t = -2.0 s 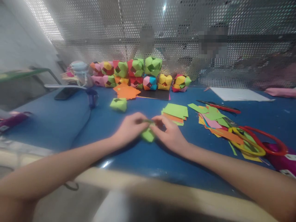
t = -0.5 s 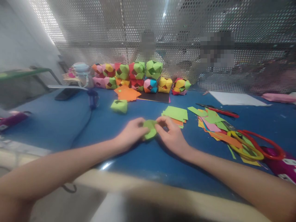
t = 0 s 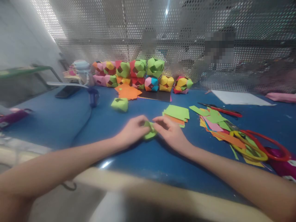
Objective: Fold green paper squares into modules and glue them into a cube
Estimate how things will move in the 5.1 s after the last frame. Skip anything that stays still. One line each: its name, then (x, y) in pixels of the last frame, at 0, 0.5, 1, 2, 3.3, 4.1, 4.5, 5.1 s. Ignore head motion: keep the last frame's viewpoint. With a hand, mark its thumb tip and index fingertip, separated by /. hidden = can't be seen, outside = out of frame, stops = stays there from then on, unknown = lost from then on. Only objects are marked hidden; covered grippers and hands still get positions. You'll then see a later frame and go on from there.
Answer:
small folded green paper module: (150, 130) (151, 132) (151, 130) (151, 129) (149, 129) (149, 131) (149, 131) (143, 113)
green paper square: (178, 112) (178, 112) (178, 112) (178, 112) (178, 112) (178, 112) (178, 112) (171, 111)
left hand: (151, 129)/(148, 128) (153, 129)/(150, 129) (151, 129)/(150, 128) (153, 124)/(150, 127) (148, 126)/(147, 126) (148, 129)/(148, 128) (147, 129)/(148, 128) (142, 116)/(141, 109)
right hand: (154, 125)/(153, 125) (154, 127)/(154, 131) (155, 122)/(158, 132) (156, 124)/(156, 132) (154, 129)/(154, 133) (154, 130)/(156, 135) (152, 129)/(156, 135) (171, 114)/(174, 109)

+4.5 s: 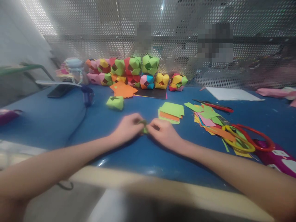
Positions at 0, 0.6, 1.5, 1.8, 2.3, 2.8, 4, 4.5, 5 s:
small folded green paper module: (145, 128) (138, 111) (134, 108) stops
green paper square: (172, 109) (166, 108) (150, 120) (149, 123) (151, 126) (146, 140) (142, 138) stops
left hand: (142, 126)/(143, 126) (138, 114)/(136, 107) (144, 116)/(144, 112) (144, 122)/(144, 114) (143, 123)/(147, 112) (145, 126)/(148, 116) (137, 132)/(144, 132) (135, 133)/(142, 133) (135, 132)/(141, 133)
right hand: (148, 126)/(151, 132) (166, 111)/(169, 107) (159, 122)/(154, 123) (158, 127)/(151, 122) (156, 117)/(157, 115) (149, 127)/(148, 125) (151, 138)/(148, 141) (152, 141)/(149, 145) (152, 144)/(149, 146)

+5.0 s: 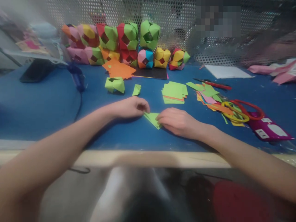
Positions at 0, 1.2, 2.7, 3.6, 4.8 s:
green paper square: (154, 120) (154, 120) (157, 121) (159, 120) (164, 117)
left hand: (142, 115)/(148, 115) (142, 114)/(146, 115) (152, 115)/(154, 118) (151, 118)/(148, 122) (158, 120)/(153, 122)
right hand: (163, 123)/(158, 126) (164, 125)/(159, 129) (164, 127)/(160, 130) (175, 119)/(169, 122) (254, 115)/(234, 109)

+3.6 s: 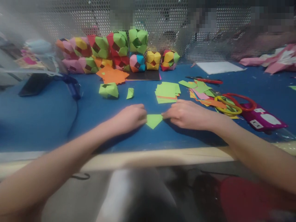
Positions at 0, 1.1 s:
left hand: (146, 119)/(143, 123) (151, 121)/(149, 123)
right hand: (169, 117)/(164, 121) (241, 106)/(223, 103)

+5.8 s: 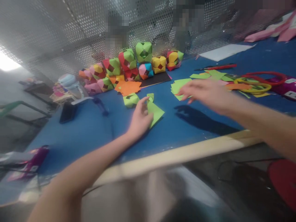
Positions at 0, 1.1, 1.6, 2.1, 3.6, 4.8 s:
green paper square: (156, 113) (158, 112) (160, 114) (158, 112) (165, 122) (164, 117)
left hand: (153, 115)/(151, 98) (152, 108)/(150, 103) (158, 113)/(159, 105) (151, 111)/(150, 108) (161, 116)/(160, 119) (152, 115)/(153, 102)

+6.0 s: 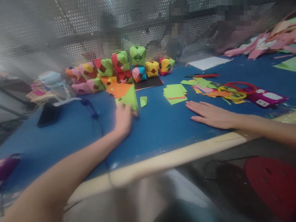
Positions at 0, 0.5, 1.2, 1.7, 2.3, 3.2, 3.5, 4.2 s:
green paper square: (129, 99) (139, 103) (151, 117) (152, 120) stops
left hand: (132, 106)/(129, 104) (137, 110)/(137, 107) (144, 118)/(143, 113) (145, 120)/(145, 119) (144, 121)/(145, 120) (143, 122)/(145, 122) (142, 122)/(145, 122) (140, 123)/(144, 123)
right hand: (190, 119)/(184, 107) (147, 109)/(149, 102) (154, 113)/(156, 114) (156, 116)/(157, 117) (157, 117)/(161, 120) (161, 121)/(166, 125) stops

